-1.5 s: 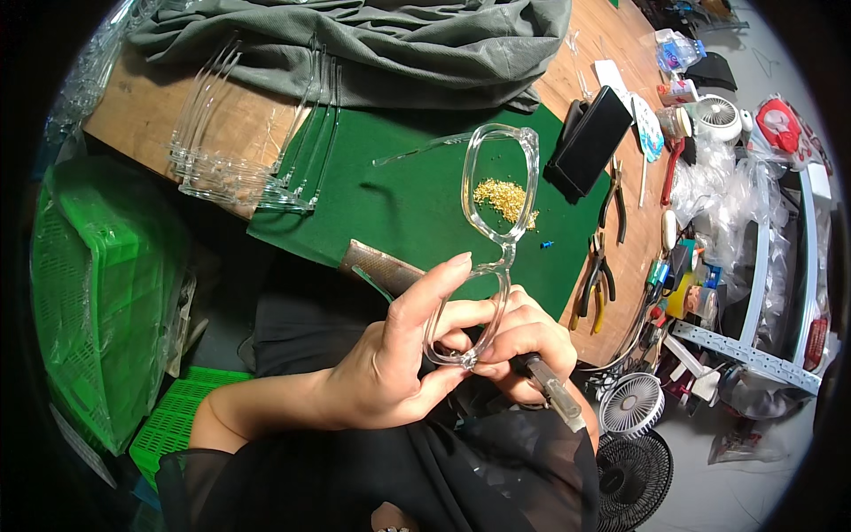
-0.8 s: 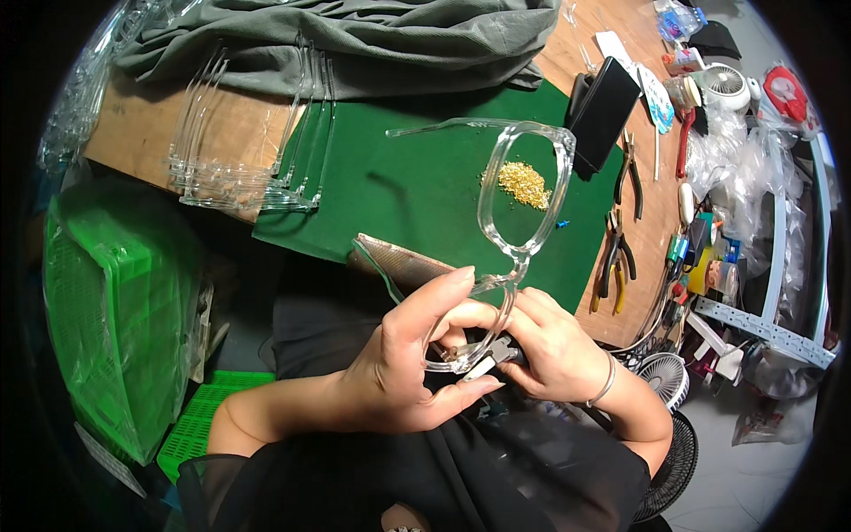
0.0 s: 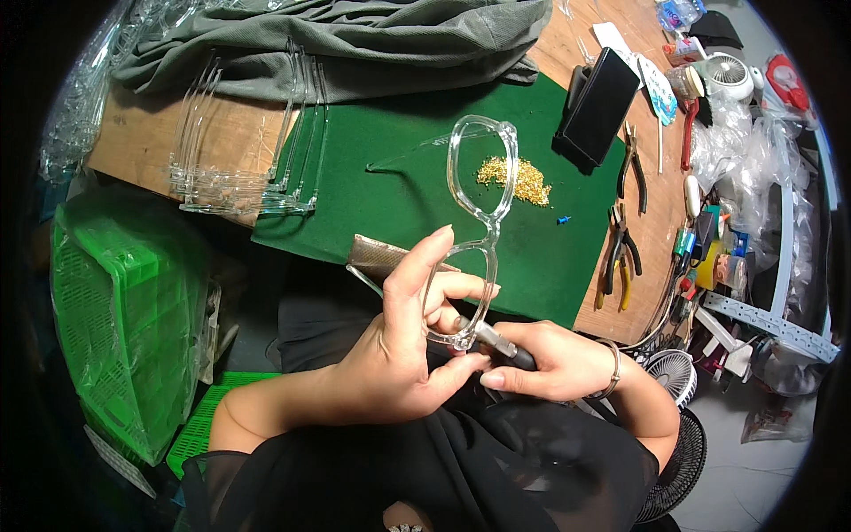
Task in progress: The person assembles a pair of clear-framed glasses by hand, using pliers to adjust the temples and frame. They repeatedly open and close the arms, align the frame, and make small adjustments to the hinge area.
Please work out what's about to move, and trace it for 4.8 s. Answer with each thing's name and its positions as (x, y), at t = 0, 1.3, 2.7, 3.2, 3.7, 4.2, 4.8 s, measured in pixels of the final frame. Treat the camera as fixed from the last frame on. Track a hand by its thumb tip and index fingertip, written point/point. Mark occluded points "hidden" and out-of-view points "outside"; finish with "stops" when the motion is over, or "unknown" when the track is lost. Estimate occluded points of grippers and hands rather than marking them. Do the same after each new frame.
clear eyeglass frame: (487, 234) (428, 170) (453, 312) (464, 330) (462, 333) (468, 334) (453, 336)
black-handled pliers with white padded jaws: (503, 346) (525, 258) (507, 200) (571, 356) (573, 359) (582, 354) (568, 321)
left hand: (476, 356)/(447, 227) (457, 331)/(374, 158) (458, 351)/(472, 294) (477, 384)/(494, 312) (475, 384)/(490, 316) (477, 387)/(494, 320) (463, 385)/(477, 327)
right hand: (482, 383)/(490, 367) (497, 280)/(503, 253) (498, 213)/(512, 206) (505, 300)/(521, 303) (486, 325)/(506, 310) (494, 338)/(515, 318) (508, 329)/(512, 305)

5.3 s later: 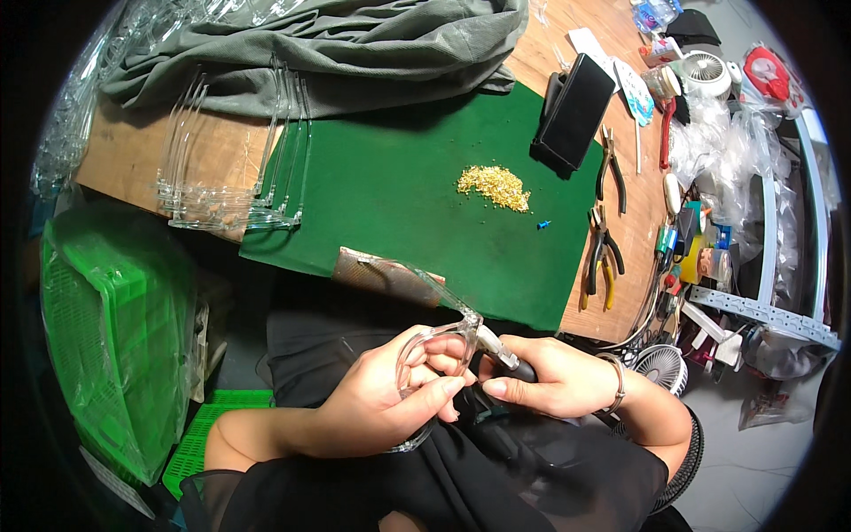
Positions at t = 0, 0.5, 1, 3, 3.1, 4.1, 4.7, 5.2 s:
black-handled pliers with white padded jaws: (505, 356) (505, 342) (507, 343) (559, 349) (562, 347) (505, 367) (505, 363) (499, 356)
left hand: (454, 385)/(463, 348) (464, 376)/(464, 342) (456, 376)/(462, 329) (459, 393)/(471, 338) (459, 393)/(470, 339) (458, 395)/(465, 359) (459, 388)/(464, 355) (451, 388)/(453, 350)
right hand: (483, 389)/(486, 377) (481, 359)/(508, 354) (486, 372)/(488, 368) (475, 347)/(489, 334) (475, 347)/(490, 333) (485, 398)/(484, 389) (479, 389)/(490, 389) (482, 390)/(477, 389)

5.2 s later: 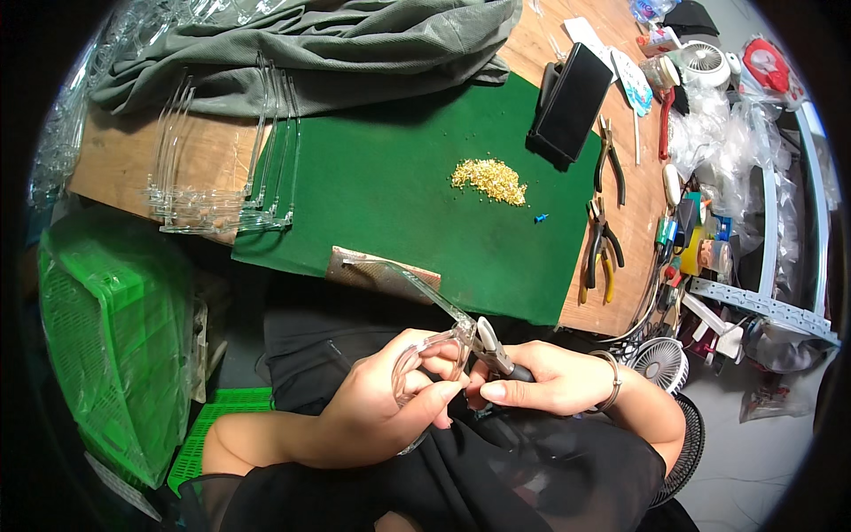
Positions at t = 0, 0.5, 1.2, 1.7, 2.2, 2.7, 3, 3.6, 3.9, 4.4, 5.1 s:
clear eyeglass frame: (433, 348) (429, 355) (432, 359) (414, 374) (383, 405) (405, 341) (406, 314) (410, 308) (414, 331) (415, 344) (405, 339)
black-handled pliers with white padded jaws: (497, 355) (488, 352) (482, 359) (500, 314) (511, 270) (476, 268) (459, 249) (464, 255) (488, 324) (472, 348) (478, 326)
left hand: (448, 388)/(449, 349) (427, 401)/(449, 367) (415, 390)/(453, 365) (422, 415)/(448, 358) (405, 406)/(449, 328) (425, 393)/(445, 318) (424, 357)/(445, 306) (422, 351)/(443, 302) (422, 373)/(440, 344) (405, 376)/(437, 354) (406, 378)/(434, 337)
right hand: (480, 390)/(475, 388) (490, 358)/(483, 323) (481, 360)/(487, 339) (485, 336)/(486, 305) (485, 292)/(482, 265) (476, 278)/(474, 252) (481, 263)/(473, 211) (484, 271)/(476, 224) (493, 322)/(482, 292) (486, 331)/(475, 307) (482, 327)/(480, 300)

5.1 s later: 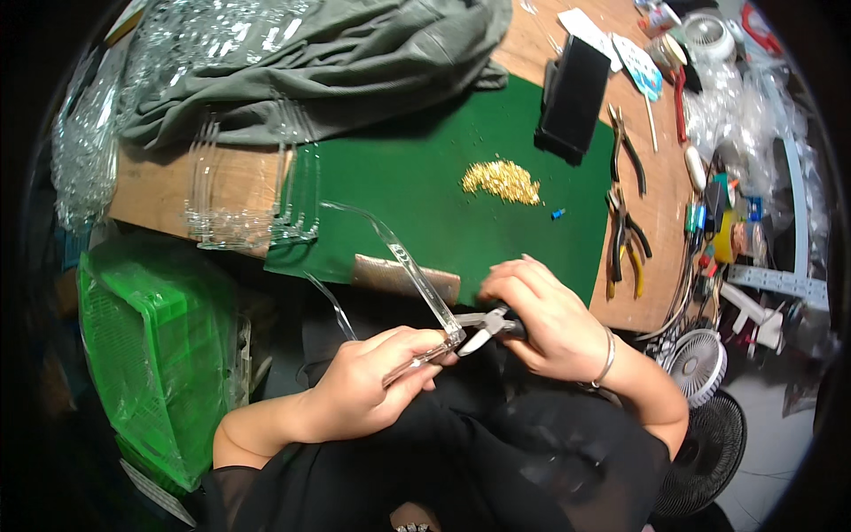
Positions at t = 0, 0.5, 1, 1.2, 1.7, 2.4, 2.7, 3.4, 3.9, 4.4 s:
clear eyeglass frame: (420, 335) (375, 324) (401, 252) (378, 257) (412, 275) (420, 308) stops
black-handled pliers with white padded jaws: (495, 323) (493, 263) (502, 203) (510, 211) (549, 230) (546, 366) (543, 390) (540, 381) stops
left hand: (422, 373)/(447, 332) (418, 393)/(426, 337) (439, 305)/(430, 282) (420, 314)/(409, 279) (466, 338)/(451, 259) (471, 370)/(467, 296) (472, 376)/(468, 297) stops
right hand: (500, 324)/(494, 297) (487, 279)/(492, 258) (508, 220)/(511, 209) (509, 226)/(515, 217) (511, 254)/(514, 246) (463, 353)/(479, 336) (462, 357)/(480, 346) (463, 355)/(482, 346) (458, 364)/(476, 345) (460, 366)/(477, 346)

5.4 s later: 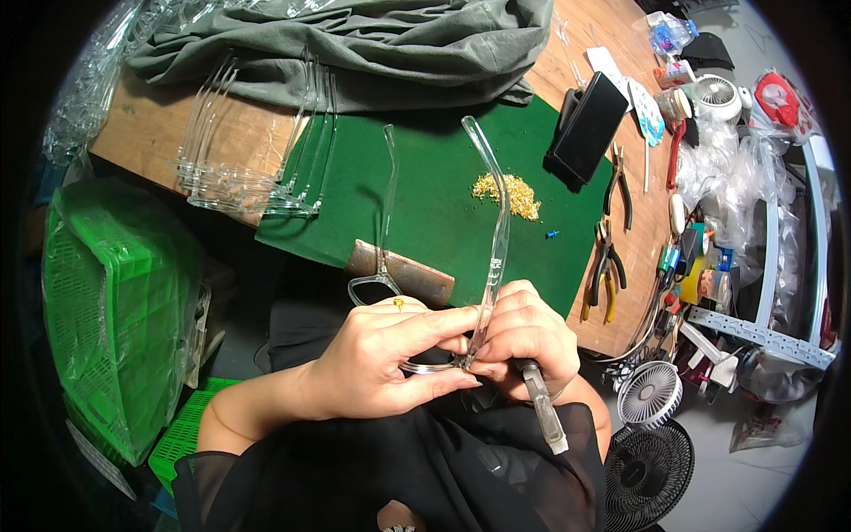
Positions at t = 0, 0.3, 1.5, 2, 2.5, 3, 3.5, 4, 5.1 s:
black-handled pliers with white padded jaws: (537, 392) (533, 393) (554, 376) (485, 360) (501, 350) (481, 362) (481, 370) (477, 370) (530, 325)
left hand: (467, 382)/(480, 307) (464, 381)/(478, 303) (450, 387)/(470, 312) (444, 395)/(469, 330) (445, 380)/(469, 313) (439, 391)/(473, 339) (434, 389)/(478, 350) (436, 395)/(466, 349) (466, 372)/(489, 300)
right hand: (460, 367)/(481, 350) (458, 366)/(477, 350) (485, 361)/(496, 336) (479, 370)/(482, 342) (478, 375)/(487, 353) (487, 358)/(485, 331) (489, 363)/(493, 338) (484, 365)/(480, 333) (471, 344)/(474, 341)

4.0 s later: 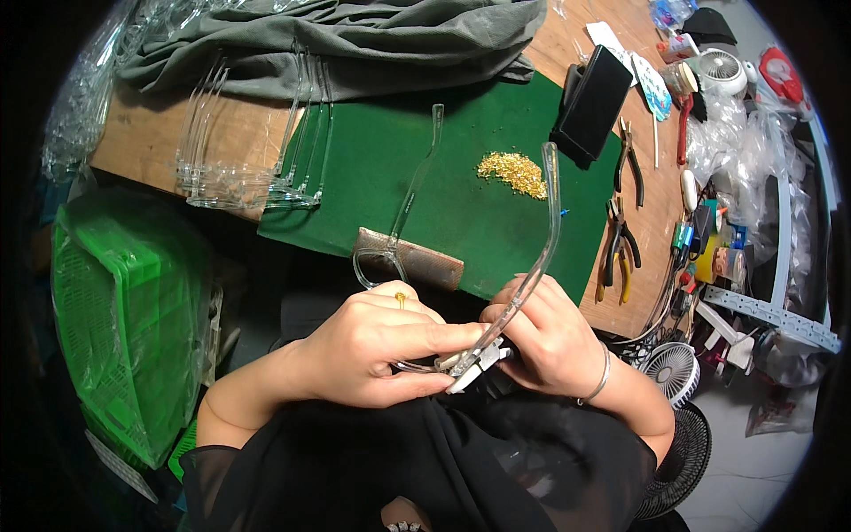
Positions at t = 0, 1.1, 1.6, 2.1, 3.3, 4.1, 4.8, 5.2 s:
black-handled pliers with white padded jaws: (488, 356) (541, 308) (546, 292) (543, 292) (545, 299) (495, 349) (491, 337) (496, 343)
left hand: (446, 384)/(475, 335) (476, 360)/(496, 284) (478, 365)/(499, 287) (477, 362)/(503, 286) (475, 366)/(497, 288) (453, 370)/(490, 321) (454, 359)/(476, 311) (454, 360)/(486, 320)
right hand: (496, 351)/(490, 319) (480, 330)/(483, 327) (489, 330)/(482, 328) (489, 328)/(479, 324) (485, 332)/(484, 324) (498, 343)/(493, 318) (498, 334)/(499, 308) (508, 327)/(504, 303)

